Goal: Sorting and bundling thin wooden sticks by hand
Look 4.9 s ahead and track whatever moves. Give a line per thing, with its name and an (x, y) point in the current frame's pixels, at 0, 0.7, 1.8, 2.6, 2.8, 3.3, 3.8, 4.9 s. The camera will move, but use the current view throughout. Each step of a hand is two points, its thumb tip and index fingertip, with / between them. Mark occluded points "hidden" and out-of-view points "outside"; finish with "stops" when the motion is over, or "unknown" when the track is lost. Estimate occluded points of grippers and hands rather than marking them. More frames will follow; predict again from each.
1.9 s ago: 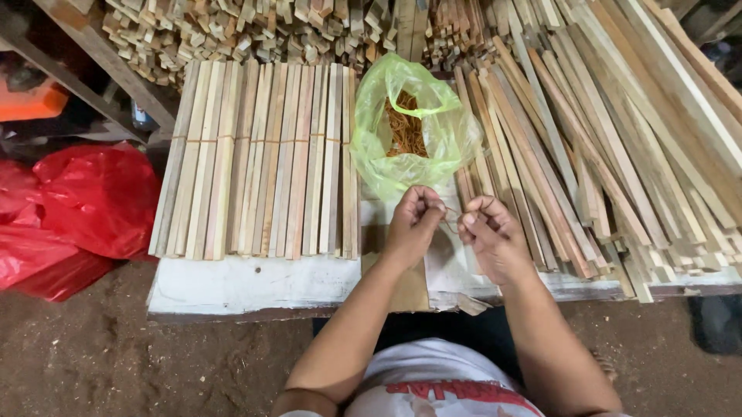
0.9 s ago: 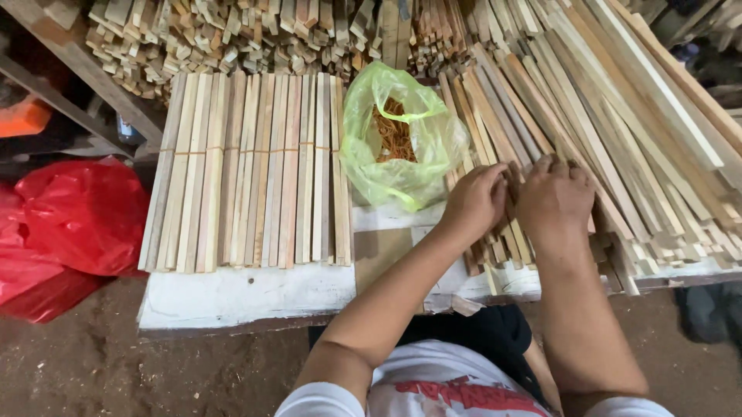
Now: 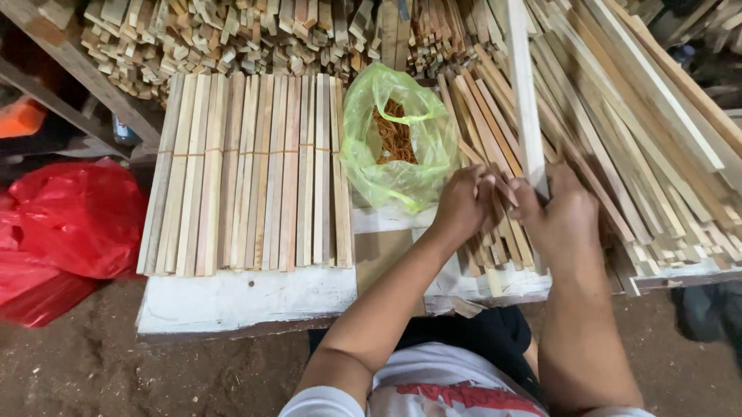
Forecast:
bundle of pale grey wooden sticks: (527, 116) (394, 147) (321, 184) (353, 236) (356, 234) (380, 227) (388, 249) (397, 233)
thin brown rubber band: hidden hidden hidden (408, 151) (402, 160) (407, 227) (430, 141) (415, 150)
left hand: (492, 181)/(487, 170) (408, 147)/(417, 143) (331, 188)/(341, 168) (349, 214)/(371, 222) (361, 212)/(375, 213) (400, 221)/(400, 225) (391, 249)/(406, 262) (402, 236)/(413, 236)
right hand: (504, 189)/(528, 184) (435, 297)/(453, 224) (397, 311)/(393, 277) (410, 149)/(411, 147) (405, 163)/(403, 155) (445, 193)/(432, 205) (439, 132)/(444, 114) (440, 137)/(444, 119)

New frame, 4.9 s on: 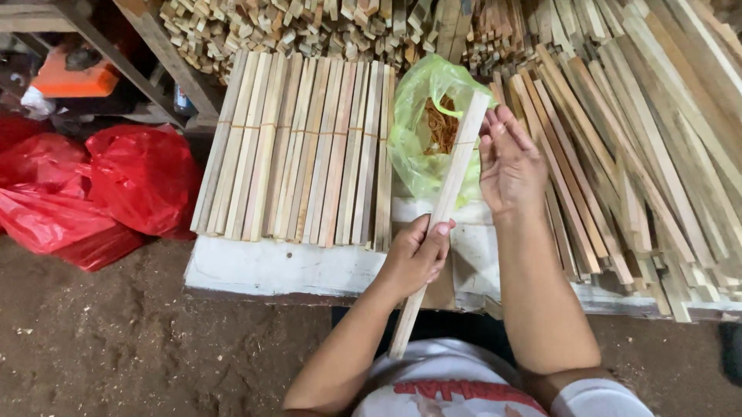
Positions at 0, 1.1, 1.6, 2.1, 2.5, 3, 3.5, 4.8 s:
bundle of pale grey wooden sticks: (439, 222) (432, 231) (451, 216) (454, 210) (451, 213) (442, 206) (444, 209) (279, 149)
thin brown rubber band: (467, 142) (451, 173) (452, 183) (454, 194) (455, 202) hidden hidden (277, 129)
left hand: (444, 227)/(454, 228) (442, 225)/(445, 241) (439, 254)/(442, 274) (445, 251)/(449, 272) (444, 250)/(450, 271) (437, 248)/(442, 265) (438, 249)/(445, 268) (275, 233)/(262, 229)
right hand: (495, 131)/(501, 114) (448, 166)/(434, 166) (484, 140)/(466, 141) (471, 163)/(450, 164) (461, 175)/(442, 175) (438, 199)/(420, 206) (442, 197)/(430, 192) (285, 142)/(293, 130)

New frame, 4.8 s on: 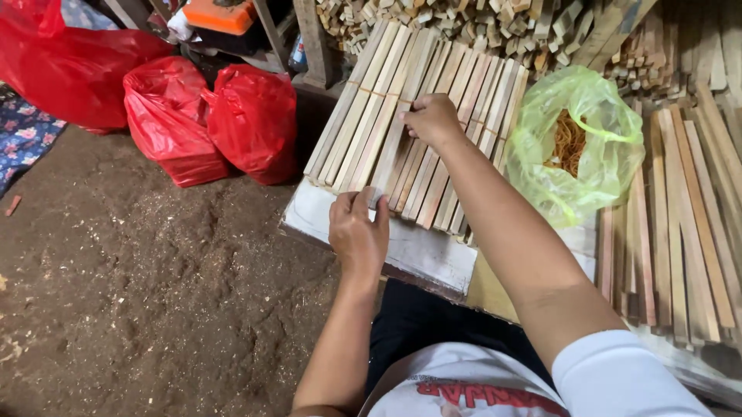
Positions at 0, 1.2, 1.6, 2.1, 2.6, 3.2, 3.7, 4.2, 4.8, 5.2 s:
bundle of reddish wooden sticks: hidden hidden (629, 211) (625, 227) (613, 230) (598, 229) (572, 277) (564, 202) (534, 186) (499, 196)
left hand: (381, 198)/(370, 191) (513, 259)/(514, 230) (602, 284)/(612, 273) (608, 279)/(590, 283) (598, 279)/(593, 283) (585, 277)/(585, 279) (584, 267)/(586, 284) (578, 216)/(591, 210) (548, 207)/(562, 209) (505, 192)/(519, 204)
right hand: (406, 116)/(414, 107) (562, 219)/(581, 200) (643, 313)/(667, 304) (598, 325)/(613, 320) (596, 321)/(607, 323) (563, 333)/(552, 337) (518, 365)/(507, 361) (517, 361)/(556, 294) (523, 331)/(536, 293) (542, 281)/(542, 263)

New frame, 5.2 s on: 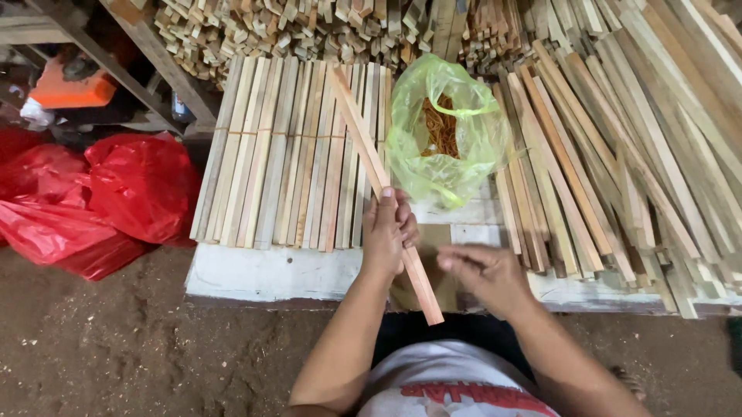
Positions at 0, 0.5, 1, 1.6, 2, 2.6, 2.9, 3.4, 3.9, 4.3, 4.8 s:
bundle of reddish wooden sticks: (384, 195) (403, 212) (409, 210) (409, 210) (404, 205) (441, 231) (436, 234) (427, 219) (436, 232) (425, 232) (422, 226)
thin brown rubber band: hidden (432, 155) (441, 198) (445, 221) (443, 220) (481, 108) (473, 121) (439, 130) (469, 138) (441, 171) hidden
left hand: (384, 191)/(402, 197) (405, 199)/(419, 209) (432, 208)/(430, 208) (443, 219)/(437, 220) (433, 220)/(428, 221) (445, 238)/(458, 246) (438, 242)/(446, 247) (432, 224)/(443, 222) (439, 243)/(445, 257) (432, 235)/(435, 251) (429, 233)/(435, 242)
right hand: (444, 263)/(439, 246) (431, 162)/(437, 155) (443, 202)/(440, 189) (448, 224)/(445, 219) (500, 194)/(501, 224) (483, 98)/(486, 79) (475, 107)/(476, 106) (470, 138)/(474, 106) (469, 98)/(470, 96) (440, 157)/(425, 166) (425, 178)/(408, 185)

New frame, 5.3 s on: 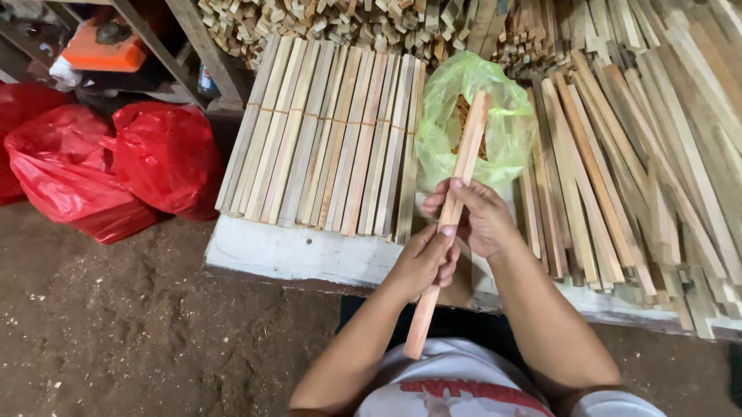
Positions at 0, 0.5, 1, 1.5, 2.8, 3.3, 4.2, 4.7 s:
bundle of reddish wooden sticks: (448, 222) (465, 194) (464, 195) (450, 190) (317, 137) stops
thin brown rubber band: hidden hidden (468, 176) (454, 173) (321, 112) (322, 105) (326, 110) (326, 110)
left hand: (451, 226)/(459, 240) (451, 250)/(465, 258) (453, 251)/(467, 257) (443, 248)/(457, 254) (298, 231)/(298, 232) (300, 217)/(293, 226) (514, 248)/(514, 235) (541, 235)/(526, 217)
right hand: (454, 180)/(441, 187) (474, 157)/(455, 164) (498, 160)/(453, 164) (462, 175)/(442, 175) (316, 138)/(331, 118) (313, 132)/(323, 113) (586, 225)/(606, 217) (586, 249)/(605, 231)

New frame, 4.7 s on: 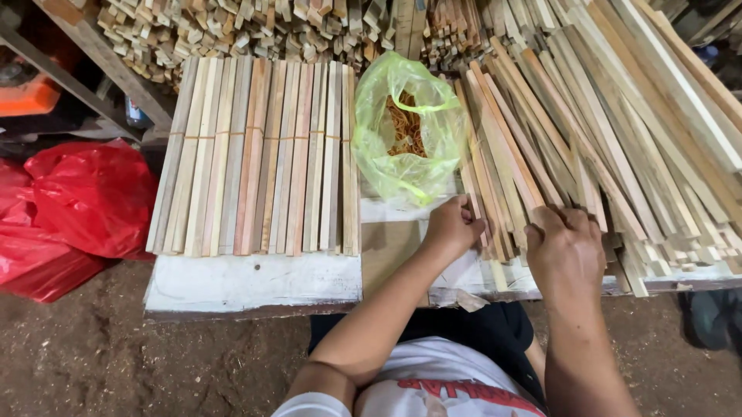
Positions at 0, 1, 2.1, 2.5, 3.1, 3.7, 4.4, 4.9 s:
bundle of pale pink wooden sticks: (512, 151) (472, 180) (363, 174) (372, 208) (374, 204) (378, 207) (408, 229) (387, 206)
thin brown rubber band: hidden hidden hidden (404, 139) (397, 210) (407, 221) (431, 118) (385, 131)
left hand: (485, 224)/(471, 207) (479, 204)/(487, 205) (369, 178)/(385, 187) (371, 196)/(386, 203) (395, 206)/(395, 207) (400, 215)/(399, 220) (408, 237)/(422, 252) (391, 212)/(407, 225)
right hand: (528, 230)/(542, 211) (466, 290)/(482, 258) (412, 306)/(413, 266) (404, 142)/(402, 147) (400, 204)/(405, 216) (433, 180)/(434, 206) (422, 99)/(421, 99) (430, 128)/(427, 95)

